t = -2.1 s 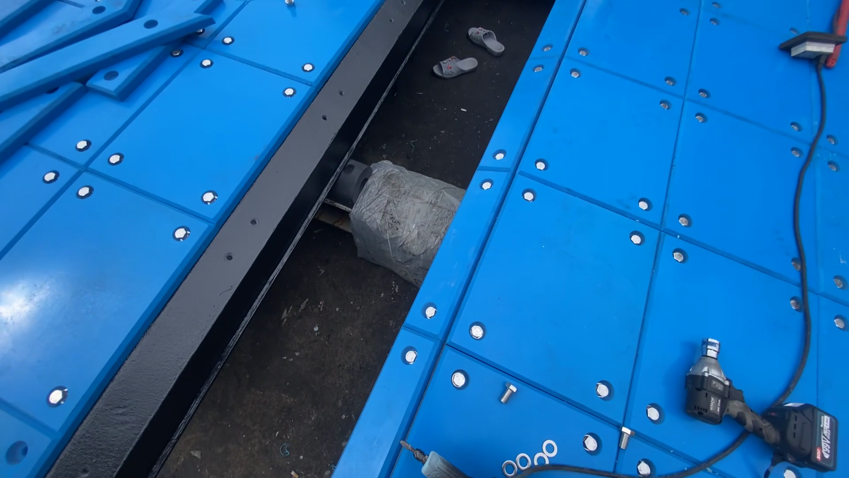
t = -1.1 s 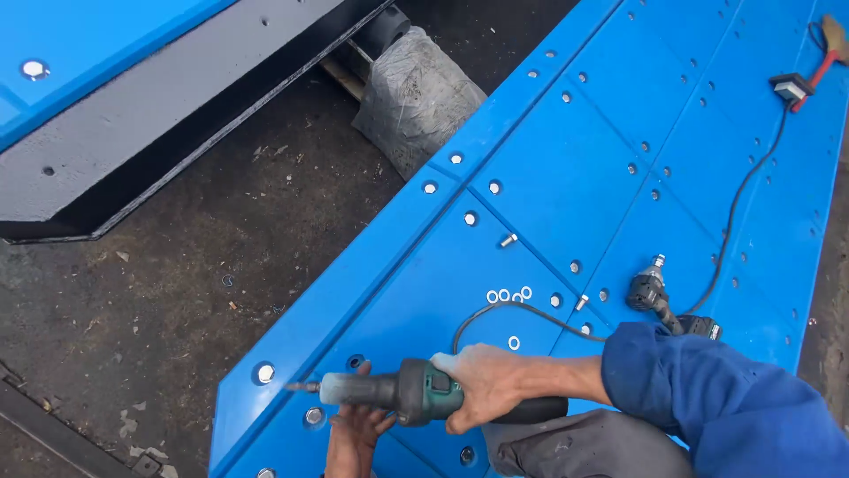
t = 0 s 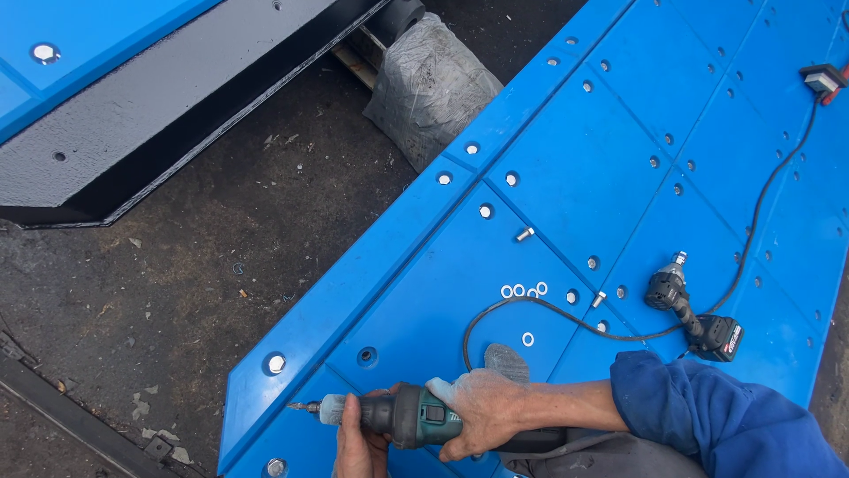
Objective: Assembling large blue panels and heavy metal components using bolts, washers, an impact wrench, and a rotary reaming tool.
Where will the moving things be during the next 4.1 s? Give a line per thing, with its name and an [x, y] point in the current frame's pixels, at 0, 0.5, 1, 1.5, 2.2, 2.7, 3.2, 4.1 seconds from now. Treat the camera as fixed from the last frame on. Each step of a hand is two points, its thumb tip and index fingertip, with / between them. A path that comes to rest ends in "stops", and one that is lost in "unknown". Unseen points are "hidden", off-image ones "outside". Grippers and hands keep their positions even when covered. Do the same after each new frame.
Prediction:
green and black corded die grinder: [424, 417] [425, 419] [429, 425] [465, 425] [498, 417] [475, 433] [460, 453] [483, 452]
left hand: [347, 396]/[381, 393] [348, 403]/[380, 396] [357, 412]/[386, 401] [396, 414]/[418, 399] [420, 420]/[444, 414] [445, 468]/[418, 421] outside/[433, 433] outside/[475, 428]
right hand: [448, 464]/[439, 403] [446, 467]/[435, 396] [450, 475]/[438, 403] outside/[460, 400] [484, 464]/[483, 405] [463, 470]/[471, 423] [463, 476]/[457, 441] outside/[478, 428]

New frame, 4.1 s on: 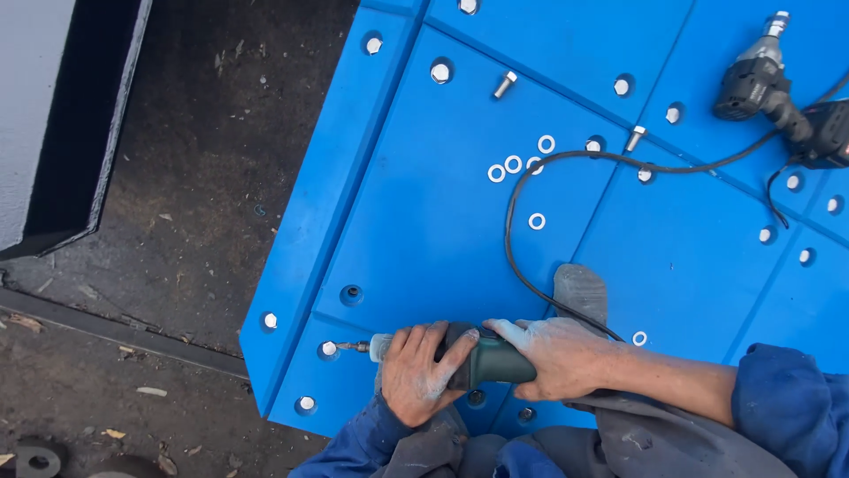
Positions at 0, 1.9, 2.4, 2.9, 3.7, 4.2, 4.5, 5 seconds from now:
green and black corded die grinder: [484, 356] [665, 305] stops
black cordless impact wrench: [777, 104] hidden [681, 45] [531, 88] [548, 54] [502, 39] [485, 46] [507, 73]
left hand: [468, 390]/[474, 334] [354, 357]/[282, 320] [361, 351]/[286, 314] [367, 352]/[293, 316] [345, 313]/[299, 292] unknown

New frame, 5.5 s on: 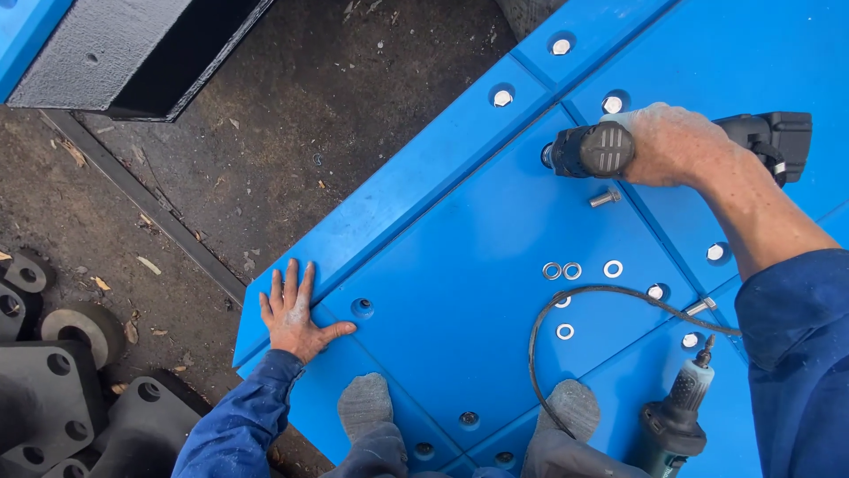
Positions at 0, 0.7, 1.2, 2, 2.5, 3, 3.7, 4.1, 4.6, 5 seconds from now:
black cordless impact wrench: [650, 149] [661, 161] [660, 161] [658, 172] [659, 171] [660, 169] [755, 303] [767, 317] [769, 319] [767, 327]
left hand: [357, 333]/[312, 266] [359, 332]/[315, 263] [359, 331]/[316, 263] [359, 332]/[316, 263] [358, 333]/[317, 264] [359, 334]/[317, 264] [350, 318]/[303, 252] [346, 314]/[301, 247] stops
right hand: [620, 165]/[615, 145] [625, 191]/[638, 132] [649, 177]/[648, 145] [634, 190]/[636, 172] [635, 190]/[640, 177] [643, 189]/[649, 174] [717, 314]/[732, 293] [735, 316]/[725, 286] [729, 332]/[720, 283] [730, 336]/[724, 290]

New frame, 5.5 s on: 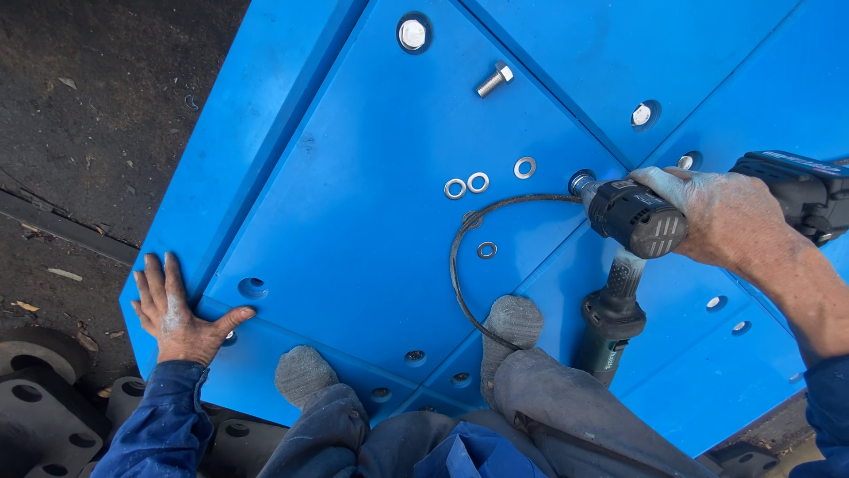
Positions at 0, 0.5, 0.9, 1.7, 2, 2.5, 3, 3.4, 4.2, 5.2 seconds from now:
black cordless impact wrench: [683, 212] [683, 214] [694, 226] [651, 322] [519, 397] [491, 392] [489, 395] [491, 393] [504, 396] [608, 351]
left hand: [253, 317]/[168, 257] [253, 319]/[169, 260] [256, 318]/[173, 257] [259, 313]/[163, 259] [260, 311]/[163, 252] [267, 308]/[168, 253] [263, 308]/[166, 251] [264, 309]/[165, 251] [262, 307]/[161, 254] [255, 356]/[183, 297]
right hand: [656, 231]/[638, 177] [653, 228]/[651, 186] [665, 240]/[654, 187] [649, 368]/[618, 302] [492, 432]/[468, 368] [457, 414]/[447, 363] [449, 412]/[453, 368] [459, 418]/[447, 355] [471, 428]/[458, 363] [577, 372]/[588, 336]

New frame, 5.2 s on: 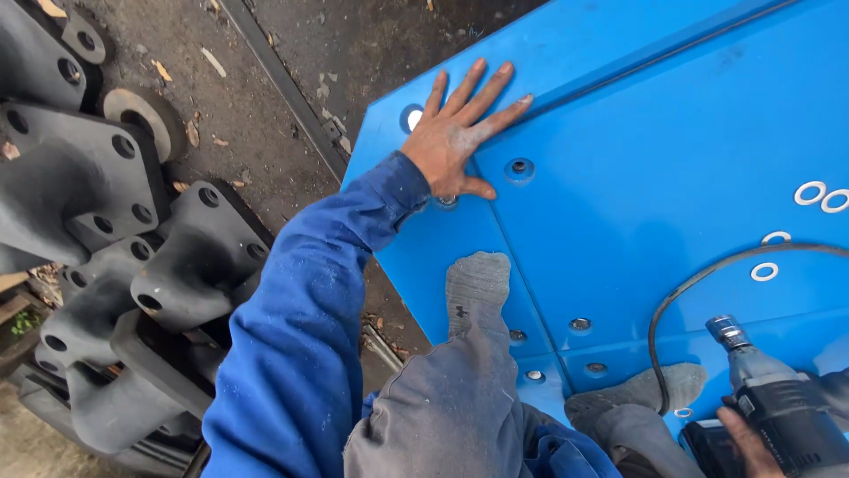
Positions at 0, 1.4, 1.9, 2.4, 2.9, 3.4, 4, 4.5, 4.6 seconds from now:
black cordless impact wrench: [769, 412] hidden outside outside stops
left hand: [488, 203]/[524, 97] [499, 193]/[490, 125] [518, 225]/[494, 195] [521, 183]/[505, 145] [511, 178]/[496, 149] [511, 180]/[499, 151] [512, 193]/[502, 159] [492, 227]/[497, 149] [492, 227]/[499, 154]

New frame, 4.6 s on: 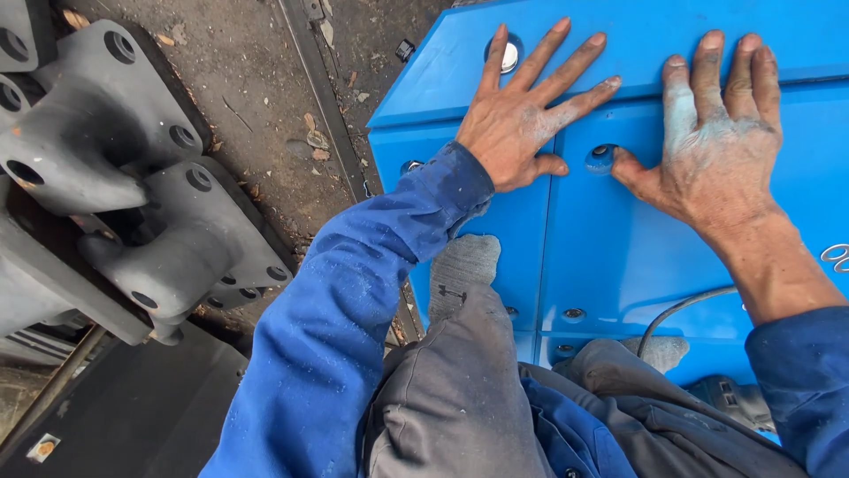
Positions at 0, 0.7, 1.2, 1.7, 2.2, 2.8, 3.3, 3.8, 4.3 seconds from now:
green and black corded die grinder: [750, 409] [750, 409] [750, 409] [750, 409] [778, 410] outside outside [750, 211] [631, 196]
left hand: [558, 171]/[624, 81] [557, 181]/[630, 56] [578, 185]/[647, 40] [580, 159]/[630, 18] [760, 149]/[789, 56] [774, 399]/[802, 286] unknown
right hand: [628, 150]/[688, 76] [618, 164]/[677, 74] outside outside [721, 395]/[808, 445] outside outside outside [716, 248]/[727, 118]

